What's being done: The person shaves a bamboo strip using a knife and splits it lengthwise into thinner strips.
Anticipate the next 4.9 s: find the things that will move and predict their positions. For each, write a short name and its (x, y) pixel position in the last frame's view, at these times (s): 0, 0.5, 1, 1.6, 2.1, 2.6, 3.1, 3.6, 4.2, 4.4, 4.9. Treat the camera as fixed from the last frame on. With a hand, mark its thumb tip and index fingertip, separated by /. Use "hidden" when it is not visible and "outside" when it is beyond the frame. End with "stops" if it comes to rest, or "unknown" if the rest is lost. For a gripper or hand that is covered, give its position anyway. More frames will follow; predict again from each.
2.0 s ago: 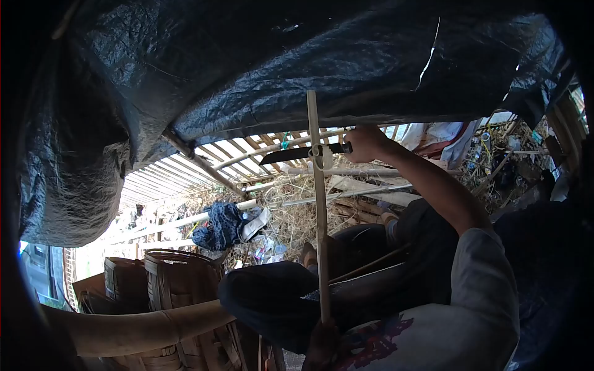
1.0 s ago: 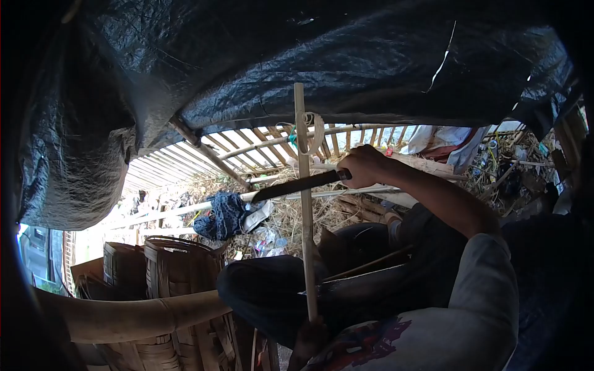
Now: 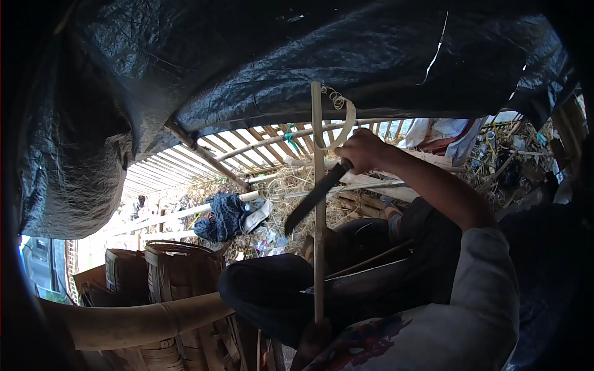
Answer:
long black knife: (321, 189) (304, 179) (326, 129) (373, 93) (372, 95) (344, 105) (330, 182) (318, 236) (332, 170) (327, 187) (331, 177)
long flat bamboo strip: (320, 206) (316, 203) (324, 202) (325, 214) (338, 208) (329, 229) (330, 234) (335, 243) stops
left hand: (310, 319)/(319, 319) (306, 313)/(313, 318) (301, 325)/(314, 321) (303, 334)/(315, 330) (316, 341)/(319, 329) (323, 301)/(327, 299) (327, 258)/(330, 257) (331, 258)/(337, 258) (334, 258)/(330, 257) stops
right hand: (353, 159)/(351, 151) (346, 180)/(350, 174) (353, 143)/(359, 137) (378, 104)/(383, 99) (358, 101)/(362, 108) (332, 125)/(339, 133) (365, 190)/(371, 181) (355, 231)/(354, 216) (366, 183)/(374, 177) (362, 200)/(368, 191) (370, 174)/(373, 166)

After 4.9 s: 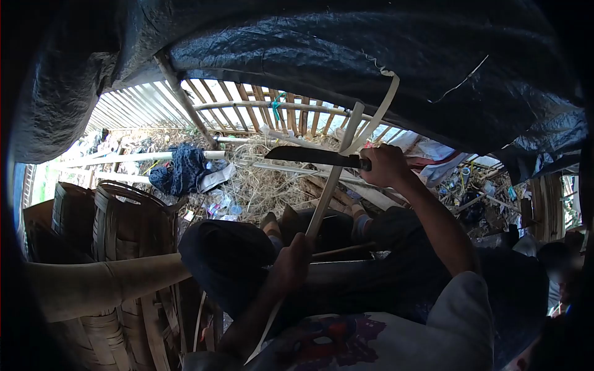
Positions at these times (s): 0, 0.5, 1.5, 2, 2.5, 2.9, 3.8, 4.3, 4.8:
long black knife: (323, 158) (303, 206) (328, 153) (322, 148) (328, 148) (297, 181) (319, 148) stops
right hand: (365, 168)/(368, 161) (351, 203)/(353, 192) (363, 165)/(367, 157) (351, 185)/(361, 183) (369, 156)/(373, 151) (338, 197)/(342, 192) (351, 177)/(355, 169) (348, 178)/(353, 166) (346, 181)/(351, 168)

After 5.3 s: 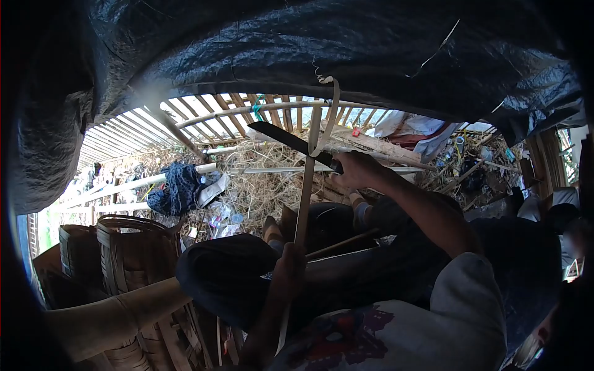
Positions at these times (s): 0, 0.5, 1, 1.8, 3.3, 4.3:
long black knife: (299, 145) (298, 144) (297, 145) (303, 93) (294, 135) (296, 122)
long flat bamboo strip: (301, 229) (300, 230) (300, 228) (301, 185) (293, 224) (287, 214)
left hand: (303, 252)/(298, 251) (304, 248)/(298, 250) (310, 248)/(300, 251) (291, 206)/(303, 216) (276, 237)/(291, 248) (278, 240)/(286, 248)
right hand: (335, 175)/(338, 163) (335, 175)/(336, 167) (332, 178)/(336, 169) (345, 118)/(350, 109) (340, 137)/(343, 130) (330, 145)/(339, 142)

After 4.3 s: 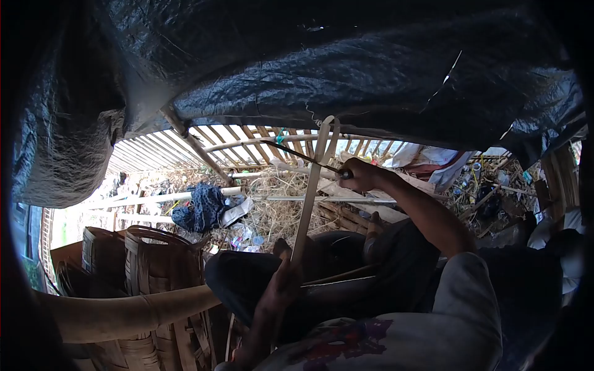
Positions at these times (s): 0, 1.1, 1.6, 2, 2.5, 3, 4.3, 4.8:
long black knife: (312, 161) (301, 218) (306, 154) (296, 223) (304, 155) (310, 163) (319, 157) (330, 155)
long flat bamboo strip: (300, 241) (298, 247) (299, 246) (295, 246) (297, 240) (301, 245) (303, 251) (311, 247)
left hand: (290, 263)/(296, 270) (290, 279)/(293, 262) (292, 273)/(299, 263) (290, 274)/(294, 260) (289, 272)/(296, 268) (296, 279)/(300, 272) (300, 281)/(304, 266) (303, 278)/(308, 265)
right hand: (341, 182)/(349, 180) (339, 208)/(341, 201) (339, 176)/(350, 174) (333, 210)/(337, 203) (339, 175)/(347, 173) (350, 173)/(351, 164) (346, 187)/(355, 187) (365, 158)/(369, 151)

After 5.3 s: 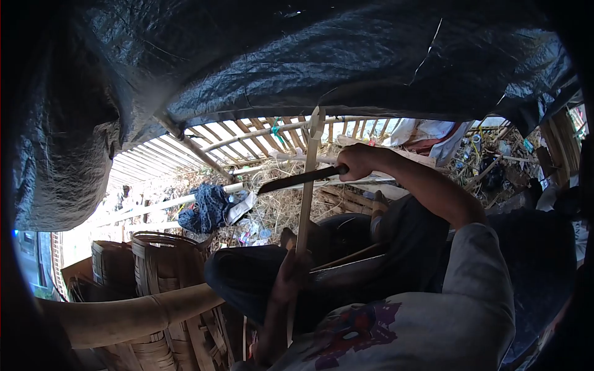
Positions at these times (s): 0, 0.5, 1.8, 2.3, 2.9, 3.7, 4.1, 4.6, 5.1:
long black knife: (306, 177) (313, 130) (333, 102) (334, 100) (316, 106) (289, 188) (283, 190) (290, 167) (285, 196)
long flat bamboo strip: (303, 232) (306, 229) (303, 227) (302, 206) (301, 203) (307, 199) (302, 197) stops
left hand: (303, 264)/(302, 246) (298, 263)/(306, 253) (299, 260)/(304, 245) (300, 205)/(313, 203) (297, 257)/(295, 239) (309, 231)/(305, 227) (305, 231)/(301, 229) (308, 236)/(302, 231) (305, 237)/(303, 236)
right hand: (343, 176)/(349, 169) (346, 147)/(356, 146) (343, 128)/(354, 129) (308, 137)/(315, 146) (313, 146)/(322, 157) (334, 182)/(338, 176) (326, 186)/(333, 183) (331, 176)/(340, 175) (331, 189)/(337, 185)

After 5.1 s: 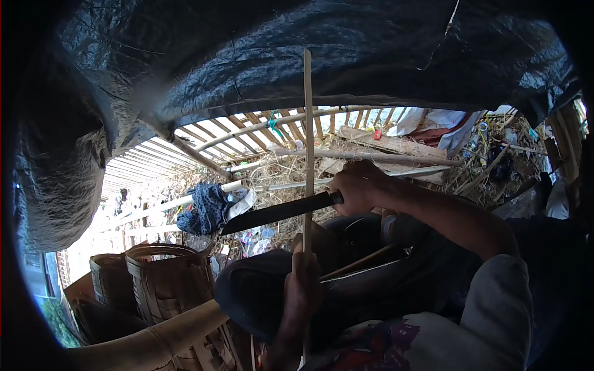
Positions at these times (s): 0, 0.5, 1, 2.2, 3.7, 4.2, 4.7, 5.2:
long black knife: (288, 211) (298, 193) (330, 150) (337, 160) (379, 105) (297, 226) (293, 221) (300, 222)
long flat bamboo strip: (308, 207) (303, 208) (312, 211) (316, 214) (315, 217) (311, 205) (318, 209) (316, 218)
left hand: (313, 259)/(312, 257) (311, 264)/(308, 261) (313, 274)/(310, 271) (312, 290)/(308, 292) (298, 289)/(306, 286) (305, 264)/(311, 261) (324, 267)/(315, 261) (324, 273)/(318, 266)
right hand: (342, 200)/(348, 194) (354, 181)/(358, 175) (382, 152)/(388, 148) (382, 164)/(391, 158) (398, 138)/(411, 136) (347, 220)/(354, 206) (344, 219)/(353, 210) (351, 212)/(357, 206)

